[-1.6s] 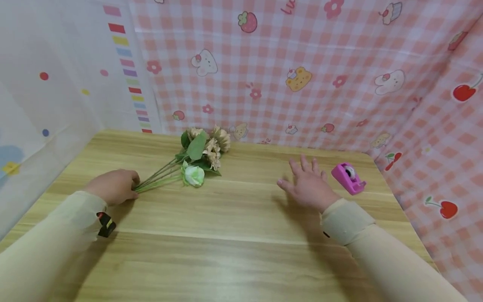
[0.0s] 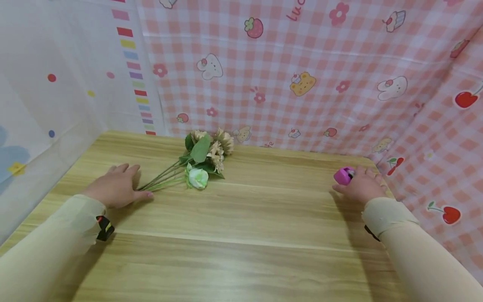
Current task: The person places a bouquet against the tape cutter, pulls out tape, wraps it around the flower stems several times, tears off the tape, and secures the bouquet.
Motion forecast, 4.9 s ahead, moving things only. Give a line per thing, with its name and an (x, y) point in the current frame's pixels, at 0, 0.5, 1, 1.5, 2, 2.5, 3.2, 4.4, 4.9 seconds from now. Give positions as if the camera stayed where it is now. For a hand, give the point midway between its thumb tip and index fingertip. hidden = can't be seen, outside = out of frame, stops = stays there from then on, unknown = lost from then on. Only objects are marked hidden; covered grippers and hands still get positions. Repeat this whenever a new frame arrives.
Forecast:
pink tape dispenser: (346, 176) (346, 176) (346, 178) (346, 179) (334, 178) (302, 180) (273, 191) (257, 201) (251, 203)
right hand: (340, 177) (341, 178) (346, 183) (348, 186) (335, 187) (306, 182) (278, 189) (262, 198) (257, 199)

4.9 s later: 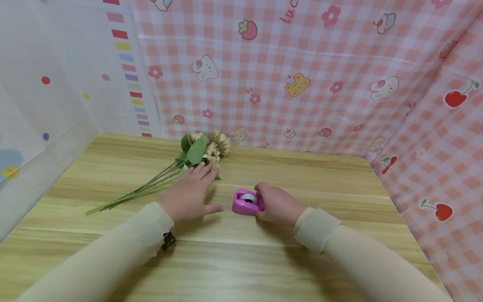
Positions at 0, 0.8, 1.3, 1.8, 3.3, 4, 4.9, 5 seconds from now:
right hand: (254, 199) (251, 198) (249, 199) (250, 196) (294, 179) (300, 178) unknown

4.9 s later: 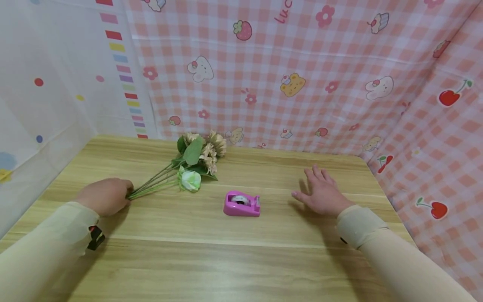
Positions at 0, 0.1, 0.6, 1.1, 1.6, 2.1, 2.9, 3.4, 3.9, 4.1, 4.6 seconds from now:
left hand: (133, 198) (133, 198) (132, 196) (134, 198) (137, 194) (137, 196) (134, 197) (129, 194) (134, 190) (138, 188) (140, 194)

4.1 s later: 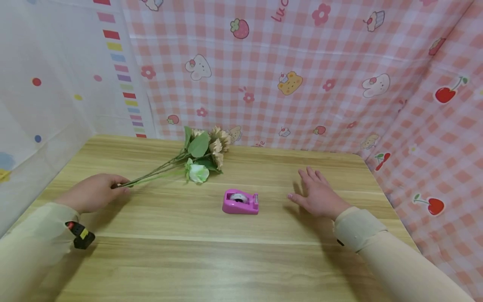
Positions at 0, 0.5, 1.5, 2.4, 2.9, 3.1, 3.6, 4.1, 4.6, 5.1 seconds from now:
bouquet of artificial flowers: (194, 154) (194, 154) (232, 146) (293, 177) (290, 179) (294, 169) (291, 175) stops
left hand: (137, 187) (139, 193) (180, 196) (250, 219) stops

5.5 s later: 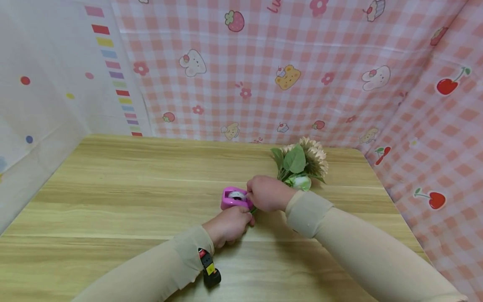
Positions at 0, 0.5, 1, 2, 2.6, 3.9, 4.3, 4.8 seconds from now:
bouquet of artificial flowers: (290, 172) (289, 172) (290, 172) (289, 172) (289, 172) (280, 163) stops
left hand: (250, 218) (250, 218) (251, 217) (252, 216) (250, 218) (257, 211) stops

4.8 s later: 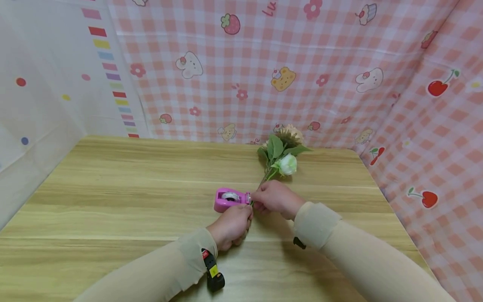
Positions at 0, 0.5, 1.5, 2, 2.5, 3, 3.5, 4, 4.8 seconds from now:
right hand: (251, 199) (253, 202) (255, 203) (256, 203) (257, 204) (258, 206) (261, 206) (252, 203) (249, 198)

